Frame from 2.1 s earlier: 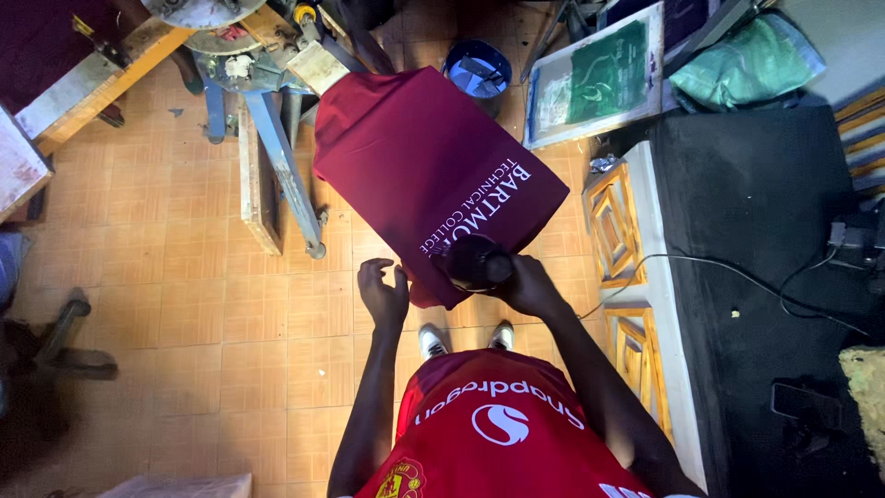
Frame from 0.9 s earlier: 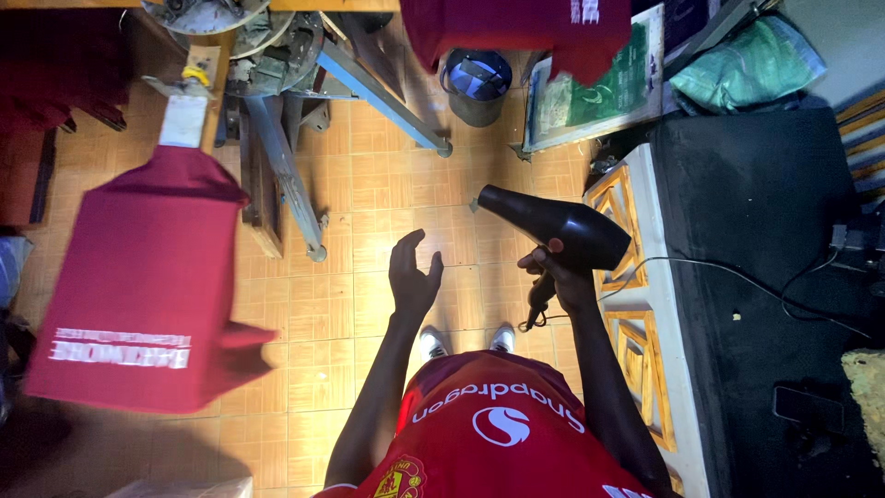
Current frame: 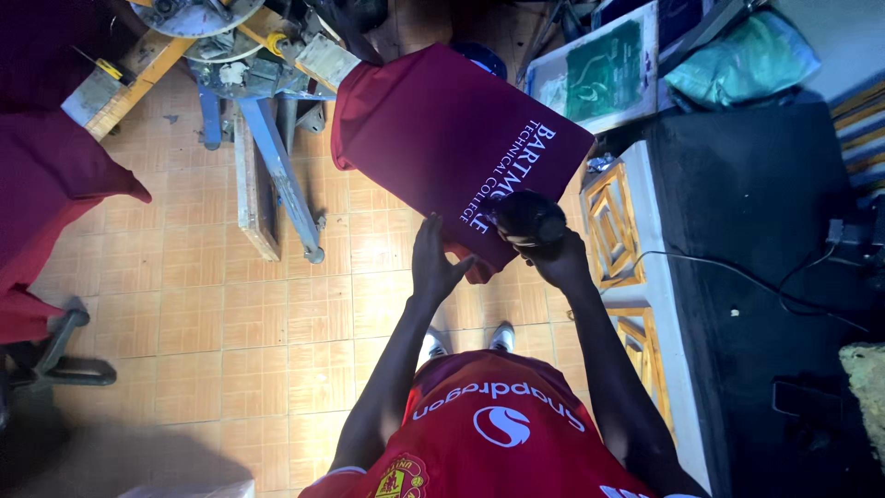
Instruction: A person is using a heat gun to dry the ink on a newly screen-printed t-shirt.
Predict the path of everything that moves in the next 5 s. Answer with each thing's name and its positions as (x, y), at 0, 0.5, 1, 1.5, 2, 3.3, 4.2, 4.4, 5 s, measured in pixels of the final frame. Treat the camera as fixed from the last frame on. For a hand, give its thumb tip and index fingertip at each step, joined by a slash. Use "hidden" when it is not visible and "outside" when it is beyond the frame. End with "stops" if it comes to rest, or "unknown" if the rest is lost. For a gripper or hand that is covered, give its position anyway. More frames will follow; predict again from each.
black hair dryer: (527, 221) (523, 202) (555, 182) (507, 218) (540, 162) (475, 236) (512, 243) (486, 242) (570, 167)
maroon printed t-shirt: (459, 152) (452, 161) (450, 160) (453, 162) (439, 168) stops
screen-printing carousel with orange arms: (201, 19) (195, 7) (224, 11) outside stops
left hand: (476, 257)/(440, 216) (470, 265)/(434, 218) (475, 265)/(430, 225) (459, 264)/(423, 226) (457, 265)/(423, 232) (415, 250)/(415, 239) (415, 239)/(406, 220) (415, 238)/(406, 221) (422, 234)/(415, 224)
right hand: (519, 243)/(528, 247) (515, 222)/(531, 224) (562, 209)/(568, 209) (518, 236)/(523, 233) (531, 188)/(557, 178) (484, 260)/(497, 246) (519, 269)/(531, 256) (503, 265)/(513, 256) (555, 199)/(566, 200)

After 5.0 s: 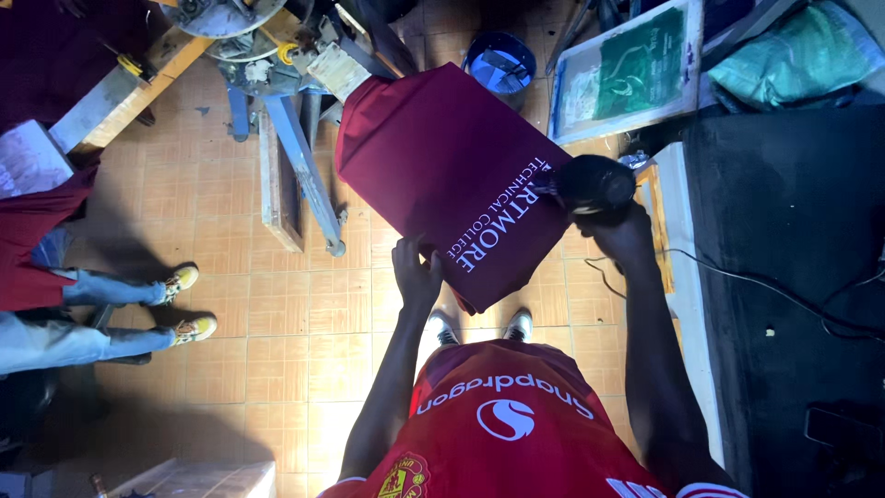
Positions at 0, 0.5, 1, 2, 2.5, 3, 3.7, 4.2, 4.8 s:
black hair dryer: (592, 187) (573, 202) (561, 196) (572, 196) (517, 227) (550, 219) (544, 230) stops
maroon printed t-shirt: (459, 180) (461, 182) (460, 182) (462, 178) (472, 171) (480, 161) stops
left hand: (435, 250)/(427, 240) (444, 245)/(433, 228) (442, 253)/(432, 233) (436, 254)/(435, 249) (442, 252)/(442, 245) (438, 252)/(437, 244) (449, 249)/(442, 235) (448, 248)/(443, 234) (452, 245)/(451, 231)
right hand: (573, 220)/(586, 220) (571, 232)/(585, 229) (563, 225)/(576, 221) (560, 239)/(567, 241) (524, 250)/(541, 252) (558, 234)/(556, 240) (537, 256)/(556, 249) (546, 251)/(558, 246) (546, 251)/(553, 251)

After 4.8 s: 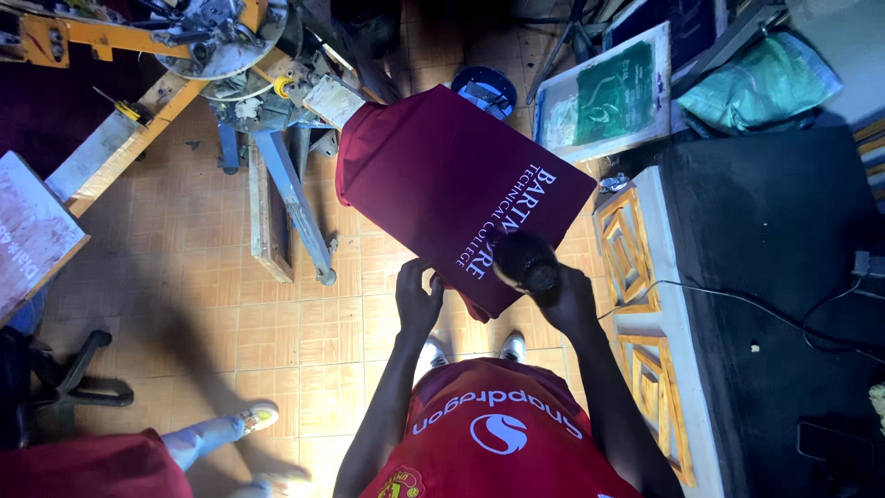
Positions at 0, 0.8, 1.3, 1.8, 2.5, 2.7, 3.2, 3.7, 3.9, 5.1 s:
black hair dryer: (524, 261) (533, 254) (531, 260) (529, 261) (549, 201) (563, 191) (561, 201) (538, 236) (543, 225) (532, 265)
left hand: (435, 278)/(433, 264) (436, 277)/(430, 265) (436, 277)/(432, 265) (437, 275)/(433, 262) (445, 279)/(437, 263) (443, 281)/(436, 264) (439, 278)/(431, 263) (439, 277)/(431, 263) (440, 280)/(431, 264) (428, 294)/(415, 278)
right hand: (526, 282)/(532, 281) (524, 279)/(537, 270) (521, 282)/(535, 268) (518, 282)/(534, 262) (549, 223)/(561, 206) (550, 219)/(572, 212) (552, 229)/(572, 210) (525, 256)/(549, 237) (537, 245)/(560, 222) (527, 284)/(546, 267)

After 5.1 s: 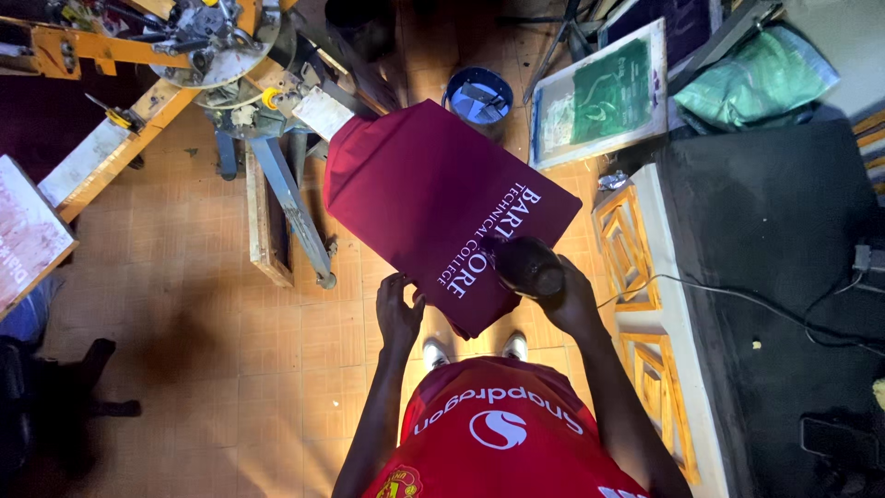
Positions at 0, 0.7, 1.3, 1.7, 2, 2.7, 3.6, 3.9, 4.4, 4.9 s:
black hair dryer: (527, 267) (491, 294) (535, 284) (514, 277) (530, 264) (476, 294) (522, 271) (526, 263) (516, 283) (536, 247)
maroon printed t-shirt: (445, 212) (443, 216) (440, 217) (438, 221) (434, 224) (429, 226) stops
screen-printing carousel with orange arms: (214, 58) (200, 73) stops
left hand: (424, 297)/(412, 281) (417, 301)/(408, 285) (435, 323)/(420, 312) (440, 333)/(425, 324) (432, 335)/(423, 327) (425, 339)/(418, 332) (409, 328)/(402, 319) (417, 330)/(402, 312) (408, 320)/(392, 301) (414, 328)/(393, 301)
right hand: (522, 286)/(541, 268) (499, 314)/(505, 284) (520, 306)/(544, 269) (508, 296)/(530, 259) (526, 287)/(545, 257) (480, 317)/(493, 290) (496, 301)/(516, 272) (499, 297)/(520, 269) (492, 312)/(513, 285) (509, 284)/(529, 260)

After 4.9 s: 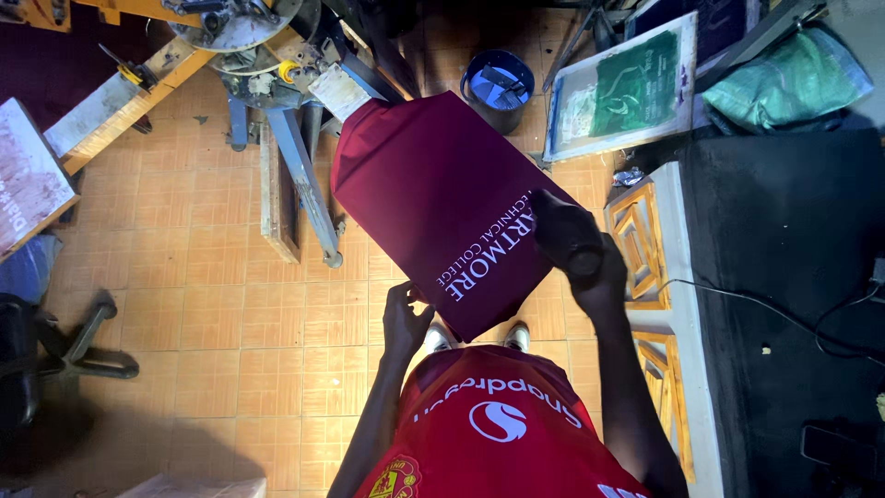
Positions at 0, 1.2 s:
black hair dryer: (567, 235) (538, 252)
right hand: (537, 271)/(557, 248) (520, 284)/(538, 264)

